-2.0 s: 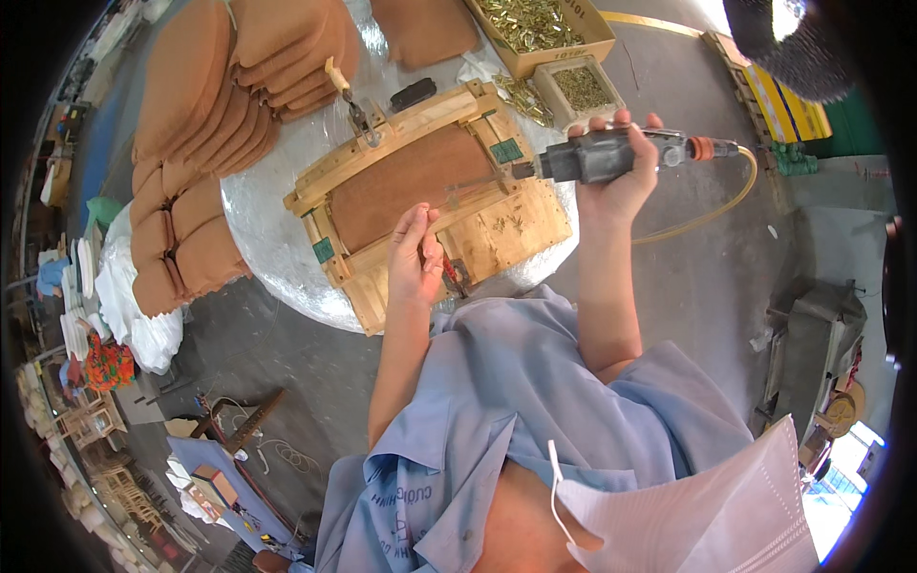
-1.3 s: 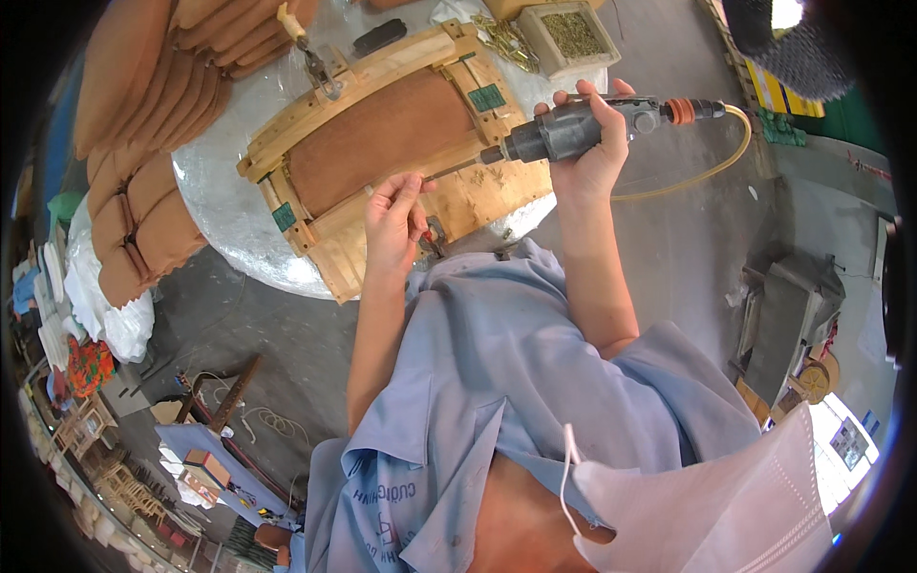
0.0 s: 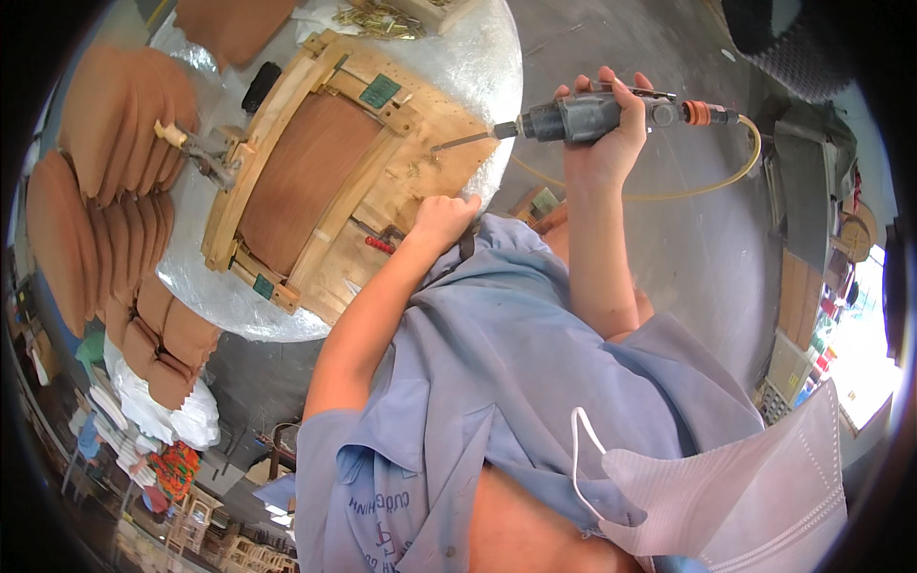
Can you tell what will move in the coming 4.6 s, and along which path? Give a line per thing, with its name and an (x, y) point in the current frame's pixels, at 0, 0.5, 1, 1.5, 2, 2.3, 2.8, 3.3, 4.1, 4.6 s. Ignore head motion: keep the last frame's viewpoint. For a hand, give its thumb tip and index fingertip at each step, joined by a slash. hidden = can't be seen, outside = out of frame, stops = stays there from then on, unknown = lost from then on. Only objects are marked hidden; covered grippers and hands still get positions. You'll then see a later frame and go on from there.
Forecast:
pneumatic screwdriver: (599, 115) (609, 118) (598, 109) (602, 83) outside (355, 9) (339, 14) (338, 20) (334, 8) (436, 64)
left hand: (465, 213)/(469, 205) (469, 218)/(474, 205) (471, 219)/(472, 215) (411, 67)/(392, 61) (353, 115)/(344, 95) (358, 120)/(352, 96) (359, 122)/(354, 94) (361, 124)/(355, 94) (331, 131)/(341, 122) (327, 153)/(342, 123)
right hand: (619, 87)/(639, 79) (630, 90)/(647, 87) (617, 78)/(635, 76) (626, 55)/(646, 52) outside (319, 24)/outside (308, 24)/outside (303, 30)/outside (302, 31)/outside (389, 59)/outside

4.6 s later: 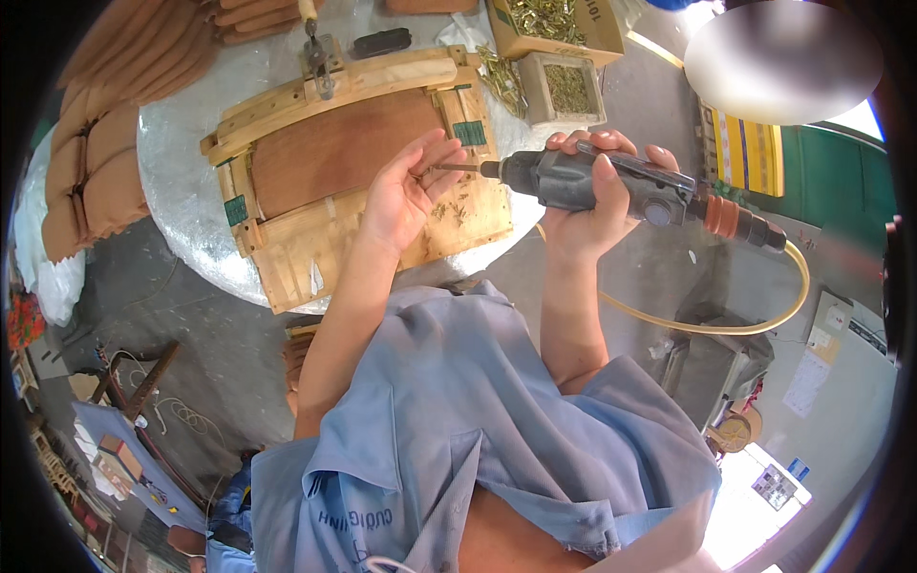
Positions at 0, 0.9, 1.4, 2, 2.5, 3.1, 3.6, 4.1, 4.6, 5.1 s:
pneumatic screwdriver: (613, 186) (606, 183) (592, 157) (569, 90) (529, 67) (520, 74) (504, 59) (538, 202) (470, 276) (420, 304)
left hand: (415, 148)/(440, 136) (418, 172)/(429, 171) (425, 176)/(430, 181) (413, 124)/(408, 137) (421, 122)/(406, 130) (421, 123)/(406, 131) (421, 118)/(409, 124) (351, 187)/(387, 184) (328, 225)/(365, 224) (303, 246)/(333, 240)
right hand: (600, 161)/(656, 145) (609, 163)/(658, 149) (594, 131)/(626, 118) (559, 69)/(588, 51) (496, 49)/(501, 41) (488, 58)/(520, 43) (463, 52)/(492, 34) (517, 179)/(563, 164) (451, 251)/(505, 227) (405, 281)/(462, 254)

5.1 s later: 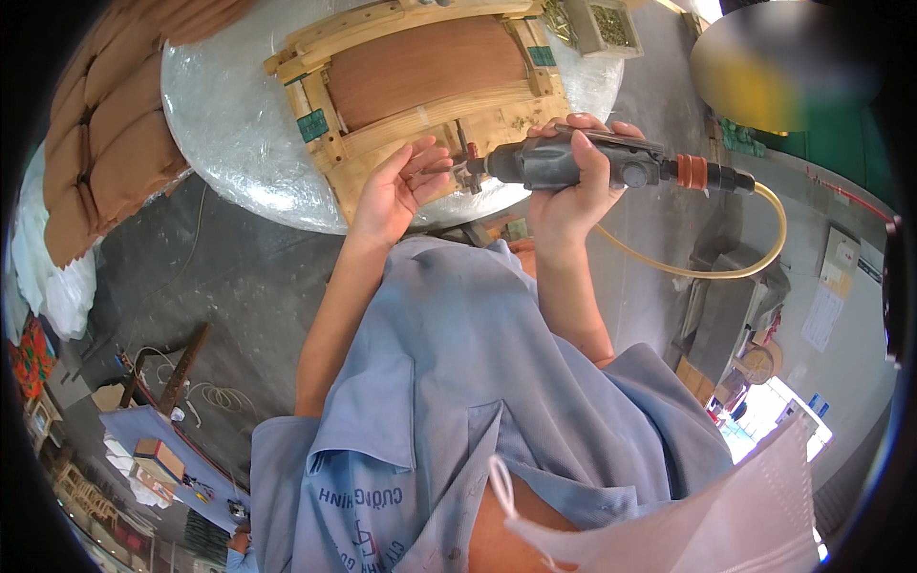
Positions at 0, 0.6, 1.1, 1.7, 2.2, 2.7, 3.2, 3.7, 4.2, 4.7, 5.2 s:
pneumatic screwdriver: (585, 163) (585, 160) (582, 155) (561, 94) outside (351, 10) (352, 12) (347, 25) (344, 8) (492, 43) (540, 97)
left hand: (404, 147)/(432, 143) (401, 158)/(416, 155) (409, 164)/(419, 164) (397, 162)/(408, 171) (330, 82)/(320, 108) (337, 84)/(329, 105) (336, 84)/(329, 104) (340, 86)/(330, 105) (326, 94)/(325, 105) (295, 119)/(340, 98) (334, 128)/(373, 106)
right hand: (577, 140)/(615, 122) (580, 135)/(623, 118) (575, 129)/(615, 112) (554, 63)/(586, 45) outside (313, 17)/outside (311, 22)/(316, 7) (301, 41)/(306, 28) (309, 22)/outside (476, 20)/outside (522, 71)/(576, 37)

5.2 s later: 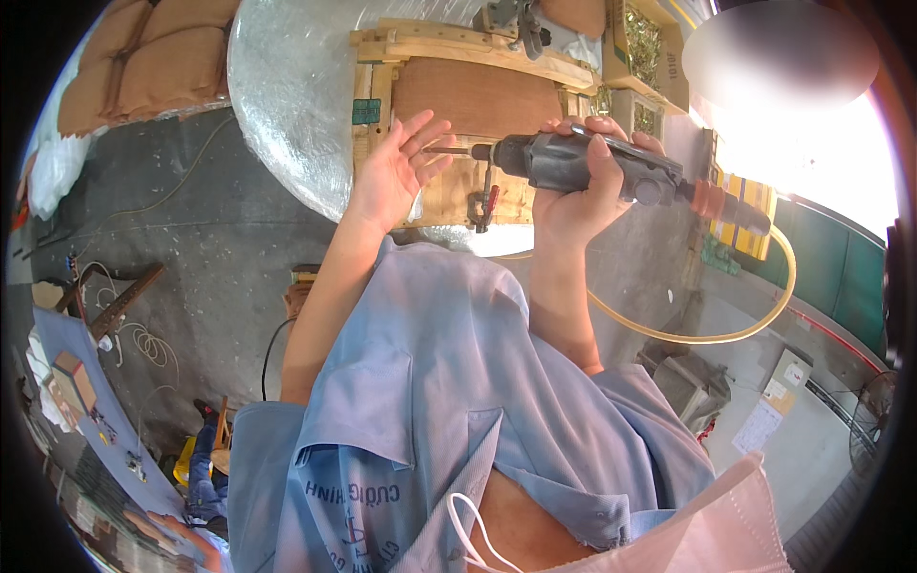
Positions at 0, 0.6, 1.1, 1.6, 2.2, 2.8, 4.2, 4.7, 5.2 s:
pneumatic screwdriver: (599, 168) (623, 191) (621, 184) (576, 70) (464, 24) (462, 23) (647, 146) (598, 189) (594, 163)
left hand: (394, 121)/(433, 118) (425, 161)/(441, 156) (435, 155)/(444, 142) (392, 90)/(345, 84) (399, 92)/(354, 89) (400, 92)/(354, 89) (392, 96)/(347, 92) (370, 92)/(324, 89) (371, 95)/(325, 90)
right hand: (594, 142)/(643, 132) (632, 172)/(670, 163) (628, 162)/(667, 156) (554, 39)/(609, 35) (419, 17)/(427, 4) (416, 19)/(424, 4) (671, 130)/(678, 134) (618, 212)/(603, 184) (610, 174)/(583, 168)

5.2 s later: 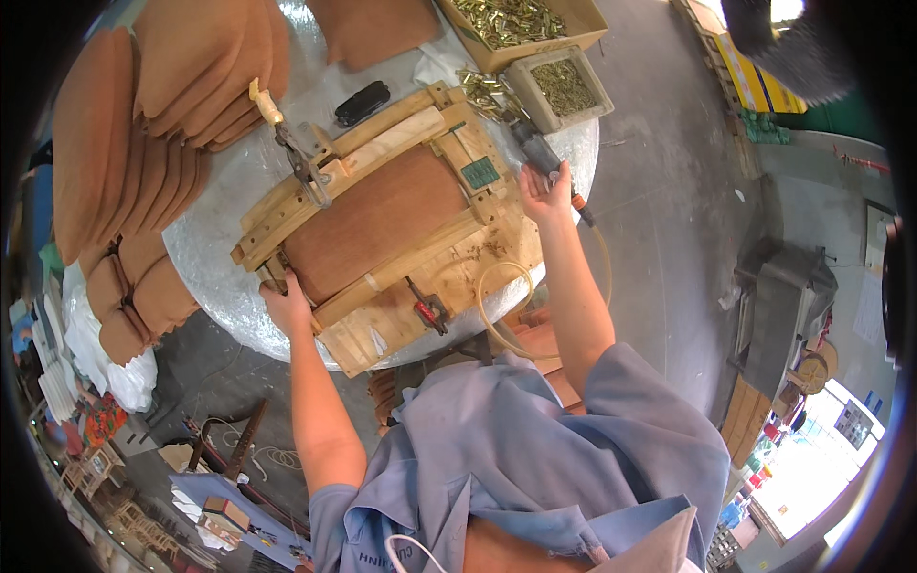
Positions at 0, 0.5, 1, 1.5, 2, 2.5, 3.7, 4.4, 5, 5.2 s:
brown seat cushion: (375, 222) (375, 222) (375, 222) (375, 222) (375, 222) (375, 222) (367, 208) (366, 205) (381, 203) (380, 206)
curved wooden guide bar: (348, 178) (340, 179) (326, 189) (319, 196) (315, 200) (323, 195) (244, 338) (240, 309) (239, 300) (237, 302)
yellow-handled toggle clamp: (294, 149) (294, 149) (294, 149) (303, 138) (257, 155) (279, 144) stops
left hand: (290, 269)/(263, 281) (293, 268)/(268, 279) (299, 267)/(271, 279) (299, 268)/(272, 281) (299, 266)/(272, 280) (300, 262)/(275, 272) (287, 371)/(266, 368) (286, 325)/(269, 335) (287, 322)/(266, 326) (280, 322)/(269, 325)
right hand: (568, 161)/(540, 167) (554, 175)/(534, 193) (287, 102)/(306, 92) (261, 107)/(267, 92) (251, 105)/(248, 105) (401, 287)/(411, 291) (385, 274)/(385, 262) (380, 282)/(391, 270) (398, 203)/(412, 219) (394, 209)/(407, 219)

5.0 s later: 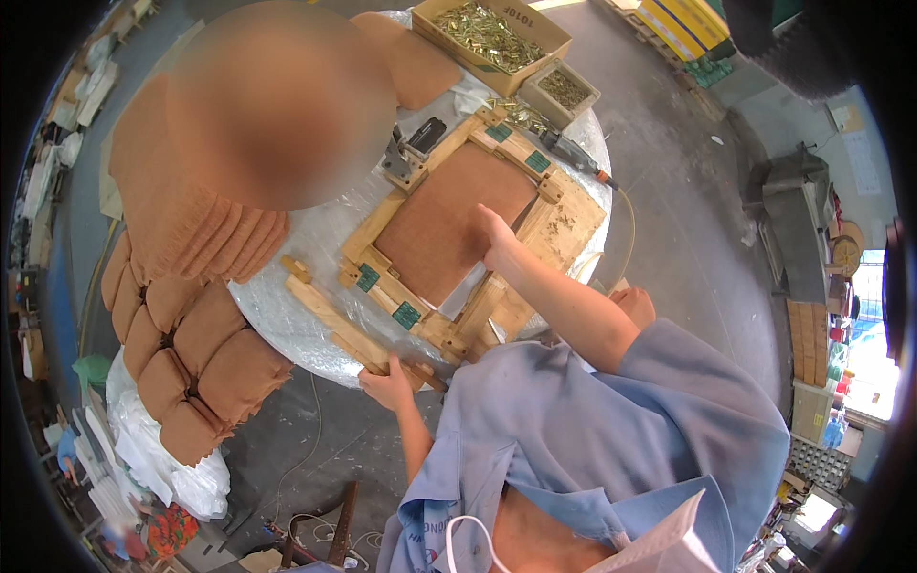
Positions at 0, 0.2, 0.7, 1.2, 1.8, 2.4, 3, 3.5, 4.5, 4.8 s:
brown seat cushion: (454, 222) (456, 223) (484, 236) (393, 192) (386, 288) (449, 28) (391, 57) stops
left hand: (392, 354)/(368, 367) (385, 356)/(370, 367) (378, 366)/(364, 373) (376, 222)/(397, 195) (410, 209)/(436, 191) (487, 283)/(455, 261) (501, 300)/(467, 260) (503, 263)/(496, 223) (517, 263)/(498, 238) (512, 271)/(494, 251)
right hand: (476, 209)/(484, 229) (475, 213)/(482, 227) (500, 217)/(507, 223) (521, 362)/(515, 301) (557, 328)/(514, 315) (505, 75)/(499, 70) (472, 127)/(475, 122) (574, 309)/(582, 282) (573, 235)/(573, 224) (571, 234)/(571, 224)

